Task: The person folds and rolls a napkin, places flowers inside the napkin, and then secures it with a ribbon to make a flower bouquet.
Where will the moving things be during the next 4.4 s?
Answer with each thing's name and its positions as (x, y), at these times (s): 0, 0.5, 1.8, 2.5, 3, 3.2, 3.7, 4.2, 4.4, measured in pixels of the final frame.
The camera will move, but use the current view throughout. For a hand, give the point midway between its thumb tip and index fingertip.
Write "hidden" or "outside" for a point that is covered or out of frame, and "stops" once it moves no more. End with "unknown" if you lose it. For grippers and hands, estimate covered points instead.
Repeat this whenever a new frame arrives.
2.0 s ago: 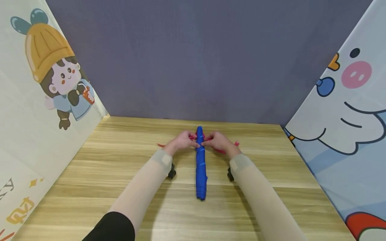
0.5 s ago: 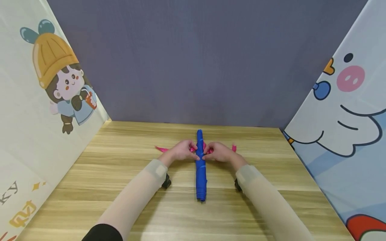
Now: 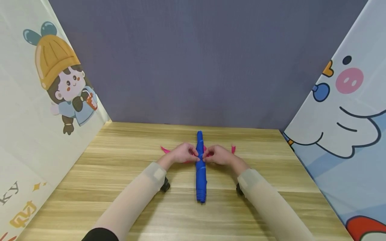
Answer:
pink ribbon: (204, 152) (205, 157) (205, 165) (205, 168) (206, 171) (205, 174) (204, 164) stops
left hand: (200, 160) (200, 163) (200, 172) (199, 177) (199, 182) (198, 183) (189, 167) (182, 164) (181, 164)
right hand: (205, 161) (204, 165) (205, 173) (205, 179) (205, 185) (205, 186) (218, 167) (225, 162) (225, 162)

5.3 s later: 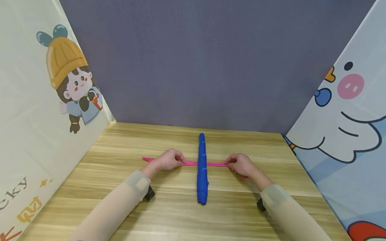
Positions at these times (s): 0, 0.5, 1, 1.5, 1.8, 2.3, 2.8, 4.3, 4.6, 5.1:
pink ribbon: (207, 164) (207, 165) (207, 164) (207, 164) (207, 163) (208, 164) (207, 163) (207, 161) (208, 161) (207, 156)
left hand: (185, 165) (183, 165) (179, 163) (173, 161) (170, 160) (168, 157) (165, 155) (178, 134) (186, 132) (200, 134)
right hand: (228, 166) (231, 165) (237, 165) (245, 164) (248, 164) (247, 163) (250, 164) (243, 141) (235, 139) (217, 143)

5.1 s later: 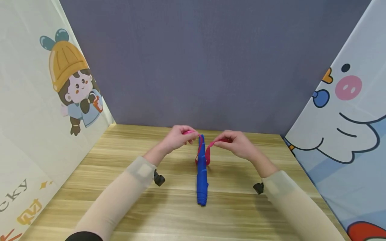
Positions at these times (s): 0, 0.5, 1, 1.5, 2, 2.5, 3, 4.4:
left hand: (200, 136) (205, 141) (205, 142) (206, 146) (203, 145) (194, 144) (184, 148) (189, 147)
right hand: (216, 145) (208, 143) (209, 142) (209, 142) (212, 144) (223, 147) (229, 143) (227, 144)

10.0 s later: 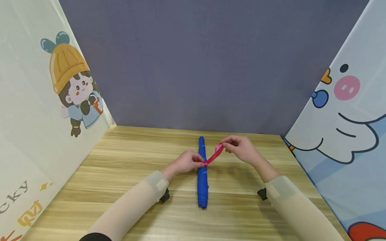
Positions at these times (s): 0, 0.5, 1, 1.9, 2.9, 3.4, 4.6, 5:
left hand: (206, 166) (201, 162) (200, 163) (199, 163) (196, 161) (192, 162) (179, 166) (178, 166)
right hand: (224, 145) (226, 145) (229, 145) (231, 146) (233, 148) (235, 149) (237, 159) (238, 162)

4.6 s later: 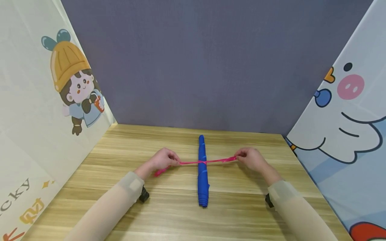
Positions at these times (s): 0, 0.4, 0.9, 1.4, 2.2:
left hand: (180, 165) (179, 165) (179, 164) (178, 165) (195, 166)

